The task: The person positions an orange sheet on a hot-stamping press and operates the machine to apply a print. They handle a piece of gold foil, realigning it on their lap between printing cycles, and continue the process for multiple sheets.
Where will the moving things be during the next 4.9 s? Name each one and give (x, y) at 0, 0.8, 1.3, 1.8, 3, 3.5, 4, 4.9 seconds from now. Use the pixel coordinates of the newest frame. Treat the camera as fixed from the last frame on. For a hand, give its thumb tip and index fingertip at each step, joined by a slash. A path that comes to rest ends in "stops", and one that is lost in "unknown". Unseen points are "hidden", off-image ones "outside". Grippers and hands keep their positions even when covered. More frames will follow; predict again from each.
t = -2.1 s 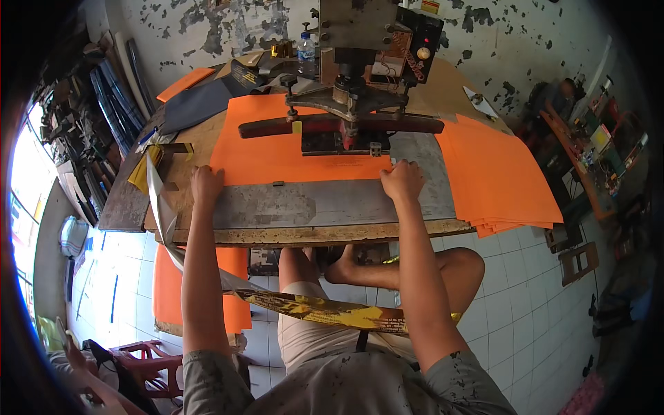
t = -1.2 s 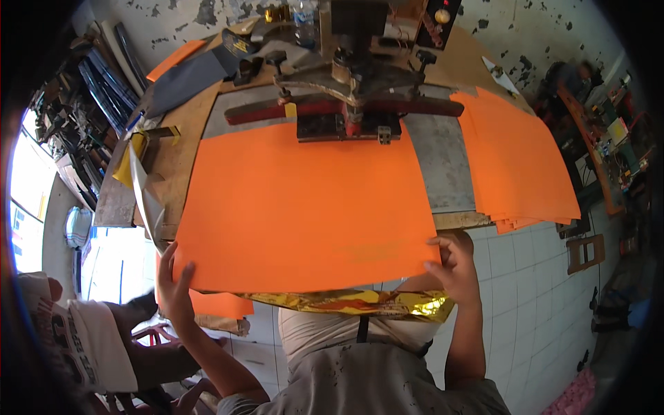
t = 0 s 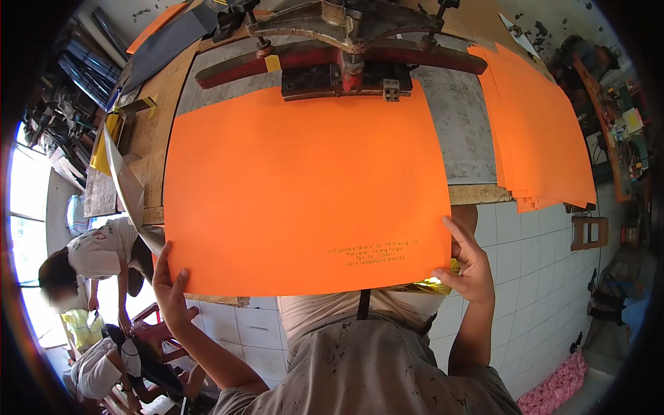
orange sheet: (308, 192) (457, 221) (547, 148) (540, 129) (547, 130) stops
orange sheet: (168, 267) (168, 267) (168, 267) (193, 268) (187, 281) (214, 331) (297, 315) (296, 114)
left hand: (187, 271)/(170, 244) (342, 315)/(337, 259) (488, 251)/(492, 205) (235, 264)/(230, 259) (183, 284)/(186, 280) (252, 358)/(242, 336) (187, 265)/(179, 245) (184, 118)/(187, 103)
right hand: (434, 272)/(445, 220) (577, 248)/(585, 216) (584, 167)/(595, 151) (556, 152)/(570, 143) (442, 239)/(466, 201) (222, 347)/(209, 319) (509, 189)/(490, 164) (427, 70)/(422, 56)

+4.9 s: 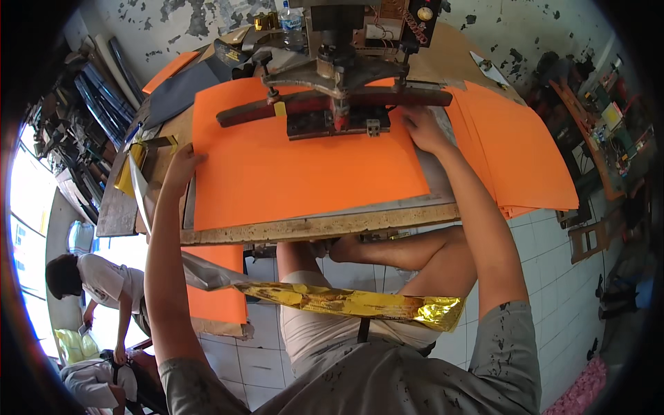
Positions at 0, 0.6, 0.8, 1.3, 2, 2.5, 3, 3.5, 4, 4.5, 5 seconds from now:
orange sheet: (301, 156) (276, 151) (282, 149) (278, 145) (285, 127) stops
left hand: (204, 156)/(207, 145) (199, 130)/(196, 130) (207, 123)/(204, 124) (204, 149)/(196, 134) (246, 188)/(244, 164) (249, 189)/(247, 164) (260, 193)/(256, 166) (261, 197)/(257, 168) (262, 199)/(256, 171) (259, 203)/(259, 176) (260, 201)/(262, 174)
right hand: (406, 115)/(401, 104) (385, 105)/(384, 100) (391, 103)/(392, 97) (398, 122)/(394, 114) (397, 173)/(397, 154) (399, 173)/(399, 154) (403, 173)/(403, 146) (405, 175)/(402, 148) (406, 176)/(402, 148) (401, 184)/(396, 163) (400, 181)/(395, 160)

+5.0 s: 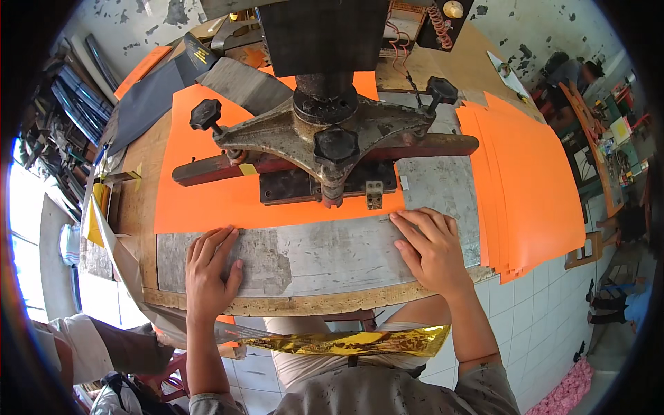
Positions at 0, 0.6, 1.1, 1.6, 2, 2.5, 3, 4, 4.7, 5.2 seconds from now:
left hand: (236, 266)/(234, 234) (240, 259)/(232, 229) (238, 256)/(229, 229) (226, 265)/(223, 265) (312, 347)/(315, 337) (378, 406)/(369, 357) (371, 373)/(380, 354) (260, 317)/(243, 302) (253, 253)/(237, 224) (252, 256)/(239, 231)
right hand: (400, 244)/(397, 217) (401, 237)/(407, 202) (401, 235)/(406, 205) (413, 238)/(412, 229) (384, 323)/(382, 316) (368, 390)/(360, 331) (391, 332)/(398, 292) (393, 236)/(403, 202) (394, 235)/(404, 203) (411, 201)/(407, 177)

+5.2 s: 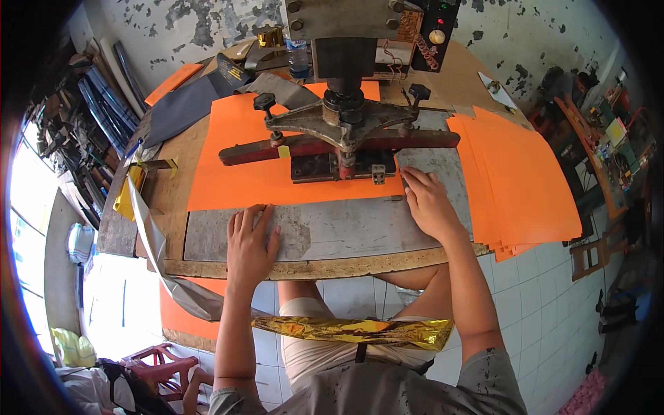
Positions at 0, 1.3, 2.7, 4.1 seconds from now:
gold foil strip: (306, 329) (294, 332) (309, 258) (314, 250)
left hand: (276, 230)/(268, 208) (176, 312)/(180, 309) (190, 228)/(187, 205) (193, 228)/(189, 211)
right hand: (409, 190)/(406, 171) (415, 349)/(417, 344) (506, 275)/(510, 278) (505, 255)/(506, 259)

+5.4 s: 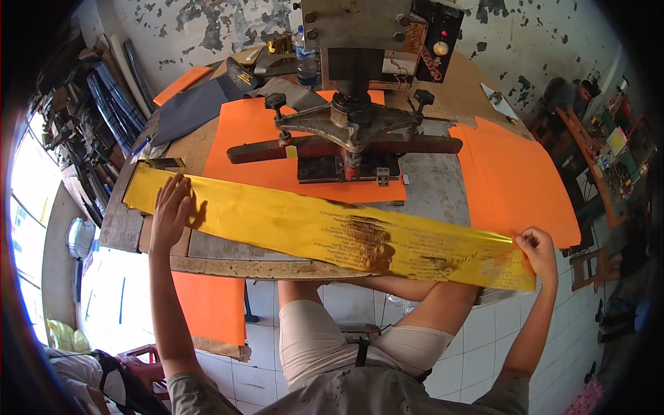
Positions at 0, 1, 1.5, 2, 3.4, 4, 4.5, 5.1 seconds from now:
gold foil strip: (322, 230) (330, 180) (329, 183) (327, 180) (290, 173) (290, 170) (299, 189) (298, 265)
left hand: (187, 197)/(185, 178) (231, 179)/(237, 162) (229, 179)/(239, 167) (228, 182)/(239, 162) (264, 277)/(244, 250) (265, 276)/(247, 250) (303, 292)/(285, 268) (397, 306)/(404, 293)
right hand: (518, 238)/(521, 242) (514, 152)/(520, 155) (514, 152)/(520, 156) (516, 153)/(520, 157) (415, 202)/(420, 186) (428, 188)/(430, 171) (456, 212)/(457, 194) (423, 340)/(422, 326)

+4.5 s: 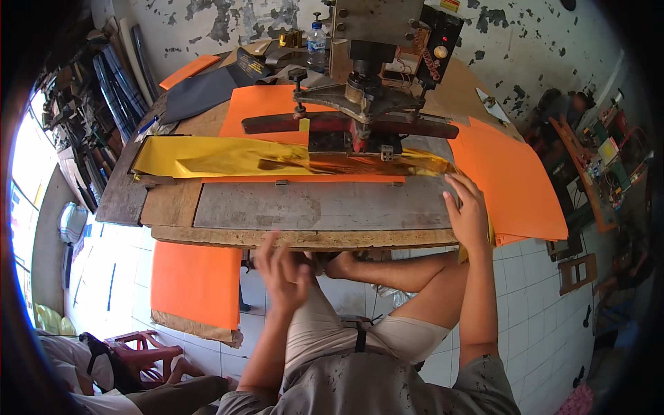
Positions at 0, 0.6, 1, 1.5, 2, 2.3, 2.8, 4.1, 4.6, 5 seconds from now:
gold foil strip: (311, 162) (304, 235) (290, 246) (292, 250) (279, 263) (310, 257) (355, 243) (324, 208) (325, 197) (325, 197)
left hand: (306, 264)/(291, 239) (395, 280)/(400, 272) (376, 295)/(362, 261) (352, 288)/(348, 269) (337, 297)/(332, 272) (375, 300)/(354, 264) (296, 299)/(301, 280) (210, 177)/(203, 178) (216, 163)/(207, 163) (215, 161)/(207, 161)
right hand: (450, 194)/(451, 179) (420, 314)/(420, 300) (428, 289)/(430, 255) (429, 290)/(430, 265) (437, 265)/(434, 258) (497, 271)/(496, 262) (534, 306)/(538, 309) (446, 191)/(451, 191) (431, 182)/(439, 183) (429, 181)/(437, 182)

